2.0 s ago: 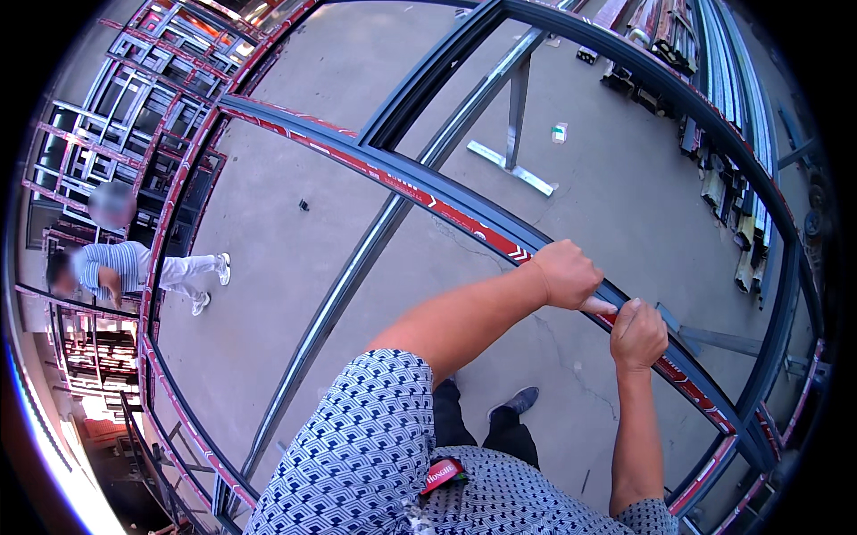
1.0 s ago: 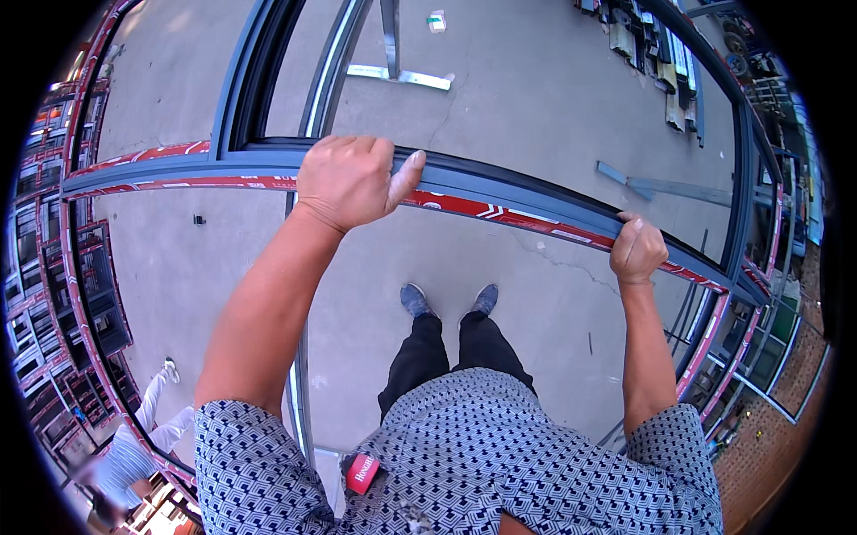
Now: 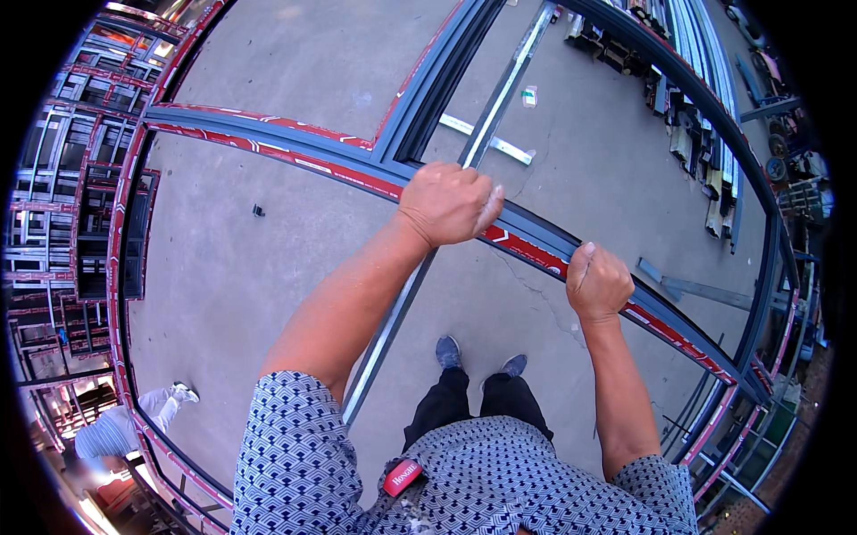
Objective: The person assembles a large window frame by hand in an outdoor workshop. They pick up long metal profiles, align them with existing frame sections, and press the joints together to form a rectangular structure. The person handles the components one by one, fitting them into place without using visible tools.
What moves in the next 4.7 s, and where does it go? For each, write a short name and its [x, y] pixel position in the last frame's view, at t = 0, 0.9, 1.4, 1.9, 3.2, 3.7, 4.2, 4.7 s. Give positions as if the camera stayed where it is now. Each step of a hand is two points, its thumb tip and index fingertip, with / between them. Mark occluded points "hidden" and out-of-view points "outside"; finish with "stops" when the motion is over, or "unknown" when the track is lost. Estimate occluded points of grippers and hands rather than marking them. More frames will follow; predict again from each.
large grey metal window frame with red tape: [391, 177] [386, 177] [401, 171] [418, 182] [402, 184] [372, 171] [365, 165] [387, 165]
left hand: [496, 189]/[470, 198] [470, 173]/[446, 191] [476, 184]/[454, 194] [376, 142]/[369, 129] [334, 120]/[322, 142] [332, 124]/[322, 142] [345, 126]/[333, 144] [209, 102]/[196, 91]
right hand: [587, 246]/[587, 262] [555, 235]/[562, 238] [477, 229]/[500, 212] [487, 237]/[514, 212] [479, 240]/[508, 213] [390, 197]/[387, 141] [359, 189]/[371, 150] [378, 193]/[390, 144]

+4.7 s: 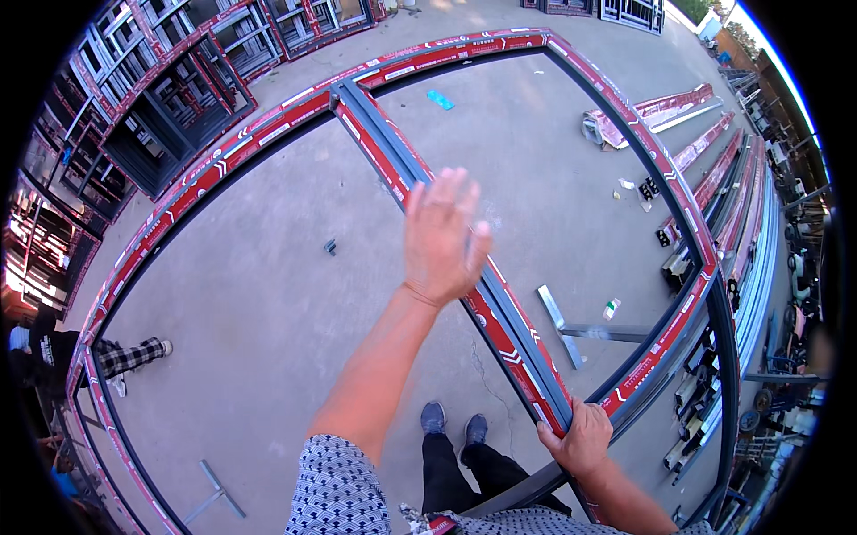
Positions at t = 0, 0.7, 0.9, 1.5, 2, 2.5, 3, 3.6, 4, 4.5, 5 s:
large grey metal window frame with red tape: [562, 415] [559, 416] [558, 412] [555, 405] [559, 411] [561, 409] [550, 390] [554, 396] [554, 399] [555, 400] [562, 404]
left hand: [482, 226]/[472, 187] [272, 114]/[252, 140] [369, 129]/[336, 136] [323, 112]/[290, 128] [384, 119]/[337, 129] [368, 100]/[327, 110] [401, 89]/[387, 80] [433, 133]/[401, 150] [434, 130]/[403, 153] [375, 105]/[334, 116] [365, 96]/[351, 112]

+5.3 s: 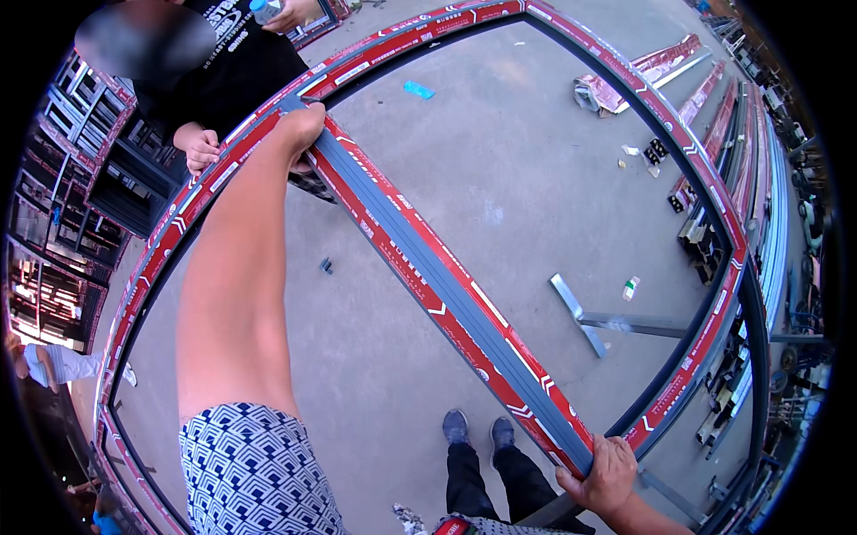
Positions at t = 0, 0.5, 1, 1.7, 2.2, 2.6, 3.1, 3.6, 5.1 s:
large grey metal window frame with red tape: [581, 455] [583, 455] [562, 433] [555, 440] [551, 441] [556, 438] [564, 441] [579, 448] [590, 459]
left hand: [317, 108]/[305, 129] [350, 137]/[339, 161] [514, 328]/[490, 344] [505, 329]/[489, 354] [566, 422]/[546, 431] [562, 413]/[543, 425] [581, 454]/[563, 453] [591, 458]/[576, 459] [399, 532]/[393, 530]
right hand: [560, 468]/[593, 438] [561, 463]/[596, 430] [548, 458]/[582, 423] [591, 509]/[616, 490] [585, 505]/[605, 494] [581, 504]/[600, 492] [584, 501]/[601, 489] [592, 495]/[607, 482] [601, 499]/[619, 478]

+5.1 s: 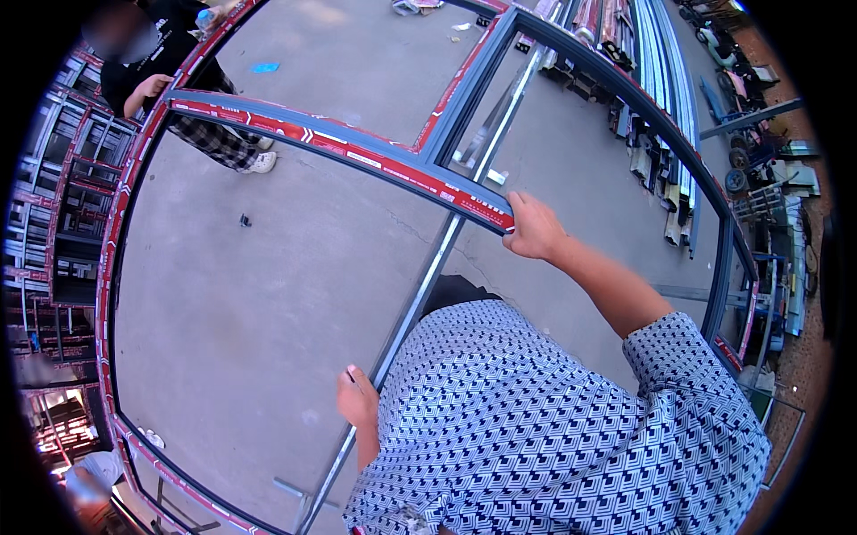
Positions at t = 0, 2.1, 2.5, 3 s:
large grey metal window frame with red tape: [431, 171] [320, 437] stops
left hand: [352, 367]/[355, 376] [404, 417]/[395, 421] [481, 480]/[481, 476] outside
right hand: [510, 233]/[512, 205] [382, 356]/[373, 335] [371, 368]/[362, 349] [355, 465]/[336, 473]

